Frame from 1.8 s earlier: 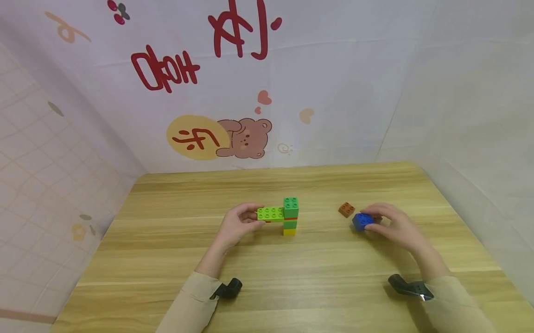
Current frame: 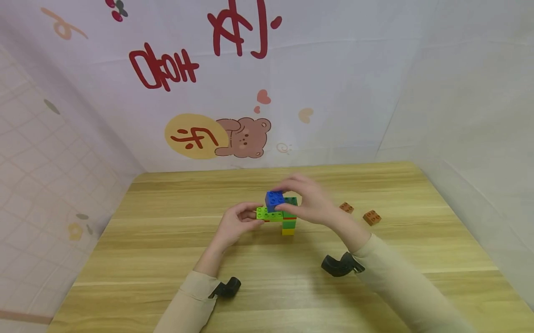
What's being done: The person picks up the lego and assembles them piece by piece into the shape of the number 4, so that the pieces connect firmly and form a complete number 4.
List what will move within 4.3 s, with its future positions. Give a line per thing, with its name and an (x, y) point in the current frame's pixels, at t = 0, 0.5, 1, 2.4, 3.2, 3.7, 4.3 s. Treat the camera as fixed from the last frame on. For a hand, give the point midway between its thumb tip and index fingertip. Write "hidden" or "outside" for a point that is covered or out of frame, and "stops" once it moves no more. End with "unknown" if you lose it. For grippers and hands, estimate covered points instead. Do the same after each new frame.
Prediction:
blue lego brick: (275, 201) (264, 207) (262, 207) (265, 206) stops
right hand: (275, 202) (262, 208) (261, 207) (266, 208) stops

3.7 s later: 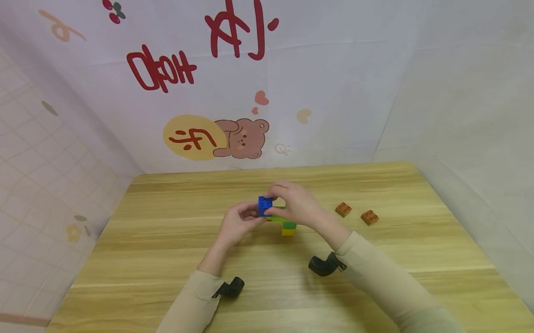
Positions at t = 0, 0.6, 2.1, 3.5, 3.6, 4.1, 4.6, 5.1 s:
right hand: (265, 208) (267, 208) (268, 208) (344, 215) (349, 216) (368, 216) (371, 216) (372, 218)

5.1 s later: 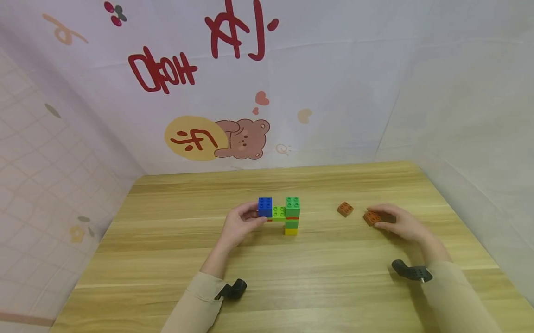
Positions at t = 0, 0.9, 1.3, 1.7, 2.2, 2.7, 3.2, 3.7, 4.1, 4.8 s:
brown lego brick: (372, 217) (354, 215) (339, 211) (323, 203) (302, 198) (295, 198) stops
right hand: (374, 218) (356, 218) (341, 213) (326, 204) (304, 201) (295, 201) stops

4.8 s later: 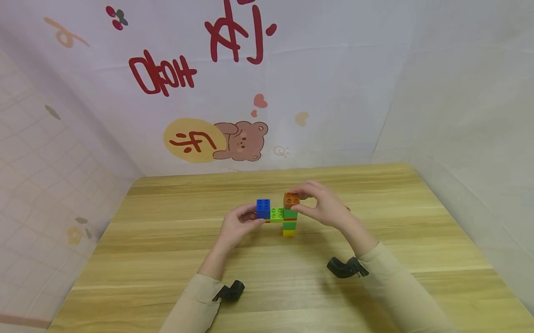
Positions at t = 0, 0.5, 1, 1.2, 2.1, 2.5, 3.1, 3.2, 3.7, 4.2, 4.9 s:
right hand: (291, 202) (291, 202) (291, 203) (291, 203) (290, 204) (293, 202) (323, 208) (327, 208) (339, 210) (342, 210) (344, 214)

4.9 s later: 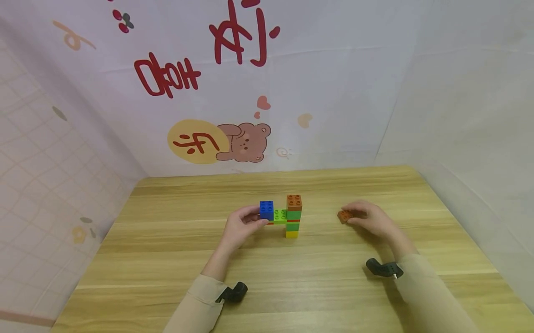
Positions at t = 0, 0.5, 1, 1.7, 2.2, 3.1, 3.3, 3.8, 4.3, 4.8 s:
brown lego brick: (345, 216) (335, 208) (322, 196) (288, 193) (267, 201) stops
right hand: (347, 216) (337, 209) (324, 199) (290, 195) (267, 204) (265, 206) (265, 206) (265, 207) (267, 206) (275, 200)

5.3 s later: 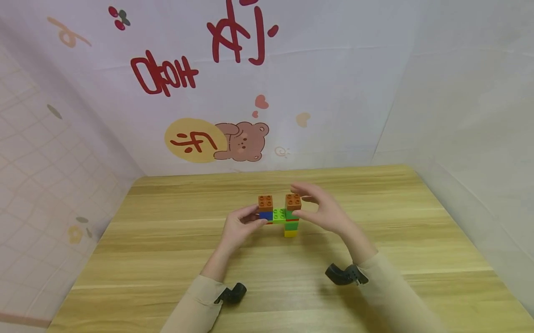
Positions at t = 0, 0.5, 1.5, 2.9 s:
right hand: (293, 199) (297, 208) (298, 210) unknown

